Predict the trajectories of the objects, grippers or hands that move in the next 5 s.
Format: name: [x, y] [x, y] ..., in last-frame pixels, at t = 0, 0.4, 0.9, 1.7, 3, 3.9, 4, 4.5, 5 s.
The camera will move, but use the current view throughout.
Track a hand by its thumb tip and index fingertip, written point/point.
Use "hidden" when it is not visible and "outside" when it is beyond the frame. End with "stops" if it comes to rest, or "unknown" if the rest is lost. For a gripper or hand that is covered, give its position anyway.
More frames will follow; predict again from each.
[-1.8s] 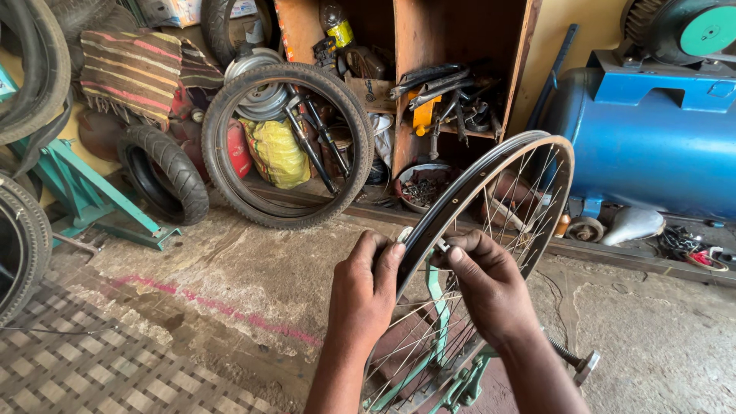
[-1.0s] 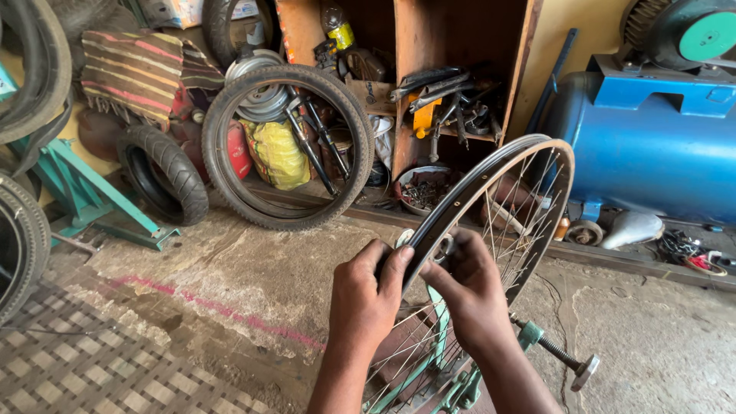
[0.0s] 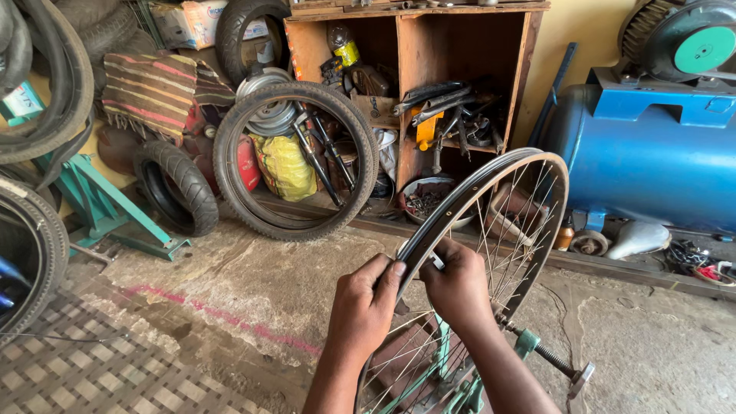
spoked bicycle wheel without tire: [466, 287] [466, 288] [467, 290] [466, 283] [506, 276] [507, 274] [505, 276] [505, 272] [501, 279]
round metal spoke wrench: [436, 261] [441, 256] [492, 243] [431, 262] [442, 252] [440, 259] [435, 260] [439, 259] [432, 253]
left hand: [401, 263]/[404, 281] [399, 260]/[398, 286] [391, 277]/[394, 291] [400, 262]/[404, 249] [432, 271]/[428, 247] [434, 269]/[429, 241] [434, 269]/[428, 241] [432, 266]/[424, 235] [433, 266]/[423, 237]
right hand: [424, 266]/[419, 249] [430, 272]/[436, 255] [498, 257]/[493, 248] [436, 275]/[432, 269] [447, 261]/[442, 263] [433, 279]/[442, 265] [438, 271]/[440, 270] [425, 272]/[423, 253] [424, 273]/[441, 257]

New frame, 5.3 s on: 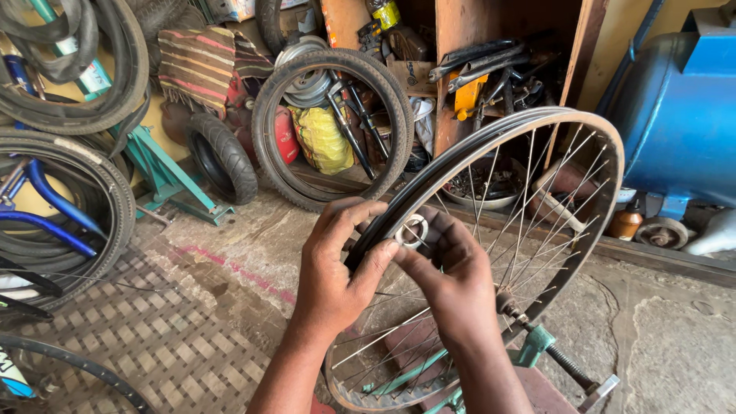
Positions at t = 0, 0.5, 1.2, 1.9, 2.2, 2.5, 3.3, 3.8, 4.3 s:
spoked bicycle wheel without tire: [474, 261] [473, 260] [471, 261] [470, 263] [464, 263] [464, 264] [463, 263] [466, 261] [453, 267]
left hand: [391, 242]/[379, 205] [392, 242]/[380, 207] [389, 245]/[377, 210] [392, 246]/[387, 217] [388, 246]/[383, 219] [387, 247]/[382, 216] [386, 246]/[383, 219] [386, 247]/[380, 219] [382, 250]/[367, 218]
right hand: [398, 254]/[417, 219] [401, 243]/[419, 227] [400, 243]/[417, 228] [404, 250]/[424, 229] [397, 258]/[408, 221] [402, 254]/[425, 246] [402, 249]/[423, 233] [394, 255]/[409, 233] [395, 251]/[412, 217]

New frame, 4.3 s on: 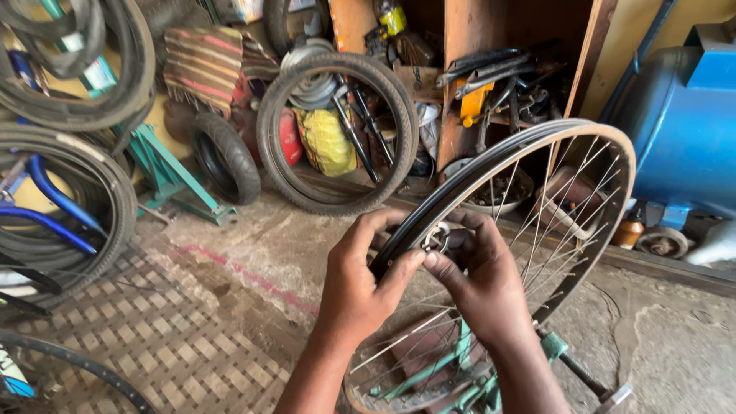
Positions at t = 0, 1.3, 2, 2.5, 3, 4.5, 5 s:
spoked bicycle wheel without tire: [489, 270] [442, 279] [435, 284] [431, 293] [442, 292] [509, 269] [518, 263]
round metal spoke wrench: [435, 239] [425, 250] [472, 202] [505, 196] [582, 203] [465, 217] [460, 216]
left hand: [417, 252]/[401, 220] [396, 260]/[390, 231] [392, 280]/[384, 249] [391, 276]/[395, 245] [404, 277]/[398, 212] [438, 259]/[450, 197] [436, 255]/[453, 197]
right hand: [427, 254]/[442, 220] [424, 262]/[427, 249] [465, 199]/[464, 210] [508, 185]/[511, 180] [597, 200]/[593, 203] [473, 223]/[467, 210] [461, 229]/[462, 207]

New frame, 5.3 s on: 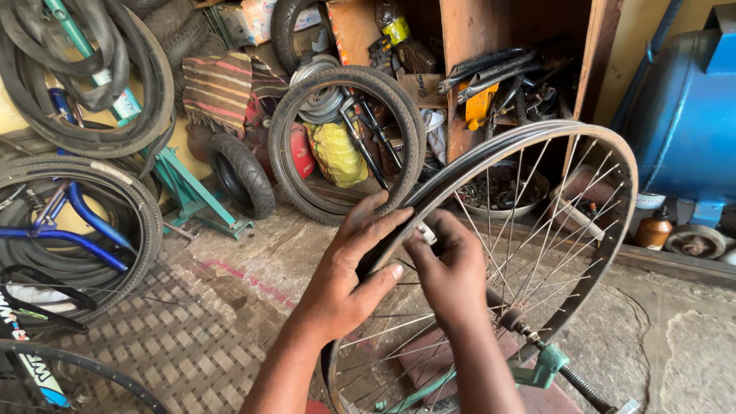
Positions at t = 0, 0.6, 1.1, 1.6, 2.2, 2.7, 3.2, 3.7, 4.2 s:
spoked bicycle wheel without tire: [480, 276] [483, 273] [475, 275] [472, 277] [472, 274] [464, 277] stops
round metal spoke wrench: [424, 233] [427, 230] [420, 227] [422, 231] [420, 234] [416, 236] [411, 233] stops
left hand: [397, 270]/[407, 211] [396, 268]/[395, 200] [393, 268]/[384, 194] [392, 269]/[384, 198] [385, 270]/[381, 201] [387, 270]/[388, 209] [383, 272]/[394, 217] [378, 275]/[392, 216] [377, 272]/[391, 217]
right hand: [403, 235]/[405, 217] [408, 233]/[418, 204] [406, 246]/[431, 204] [429, 242]/[434, 215] [398, 240]/[401, 218] [422, 245]/[424, 237] [398, 249]/[409, 208] [396, 237]/[395, 213] [414, 250]/[418, 247]

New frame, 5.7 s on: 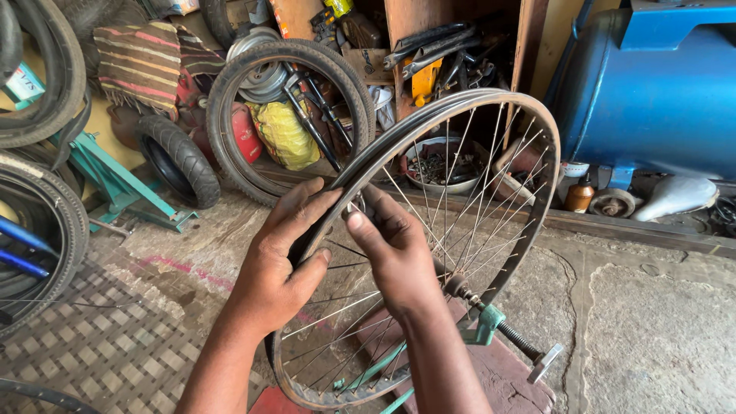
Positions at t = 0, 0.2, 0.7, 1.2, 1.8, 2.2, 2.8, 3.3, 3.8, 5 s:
right hand: [350, 216]/[354, 184] [337, 217]/[356, 194] [350, 223]/[353, 217] [373, 211]/[365, 207] [375, 189]/[356, 199] [358, 183]/[342, 194] [369, 184]/[352, 185] [347, 229]/[350, 184] [361, 219]/[354, 183] [361, 225]/[367, 222]

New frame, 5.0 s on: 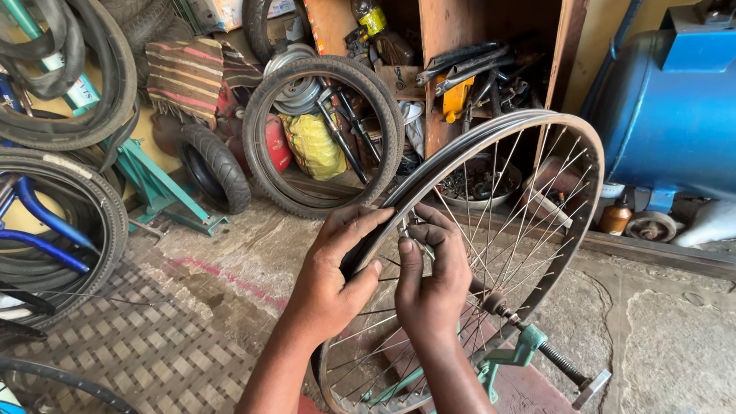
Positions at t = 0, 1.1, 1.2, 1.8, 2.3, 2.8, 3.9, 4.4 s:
spoked bicycle wheel without tire: [459, 263] [457, 264] [457, 265] [456, 262] [456, 263] [459, 263] [440, 270] [426, 268]
round metal spoke wrench: [407, 225] [407, 225] [407, 225] [404, 228] [405, 228] [413, 222] [438, 216] [403, 246]
left hand: [373, 265]/[385, 211] [377, 265]/[376, 196] [378, 265]/[378, 196] [376, 264]/[373, 196] [378, 266]/[376, 198] [377, 261]/[378, 198] [367, 292]/[385, 240] [381, 268]/[376, 216]
right hand: [407, 239]/[414, 235] [406, 240]/[418, 232] [408, 241]/[421, 234] [417, 219]/[410, 208] [394, 239]/[397, 199] [393, 226]/[421, 218] [434, 232]/[449, 232] [400, 266]/[414, 253]

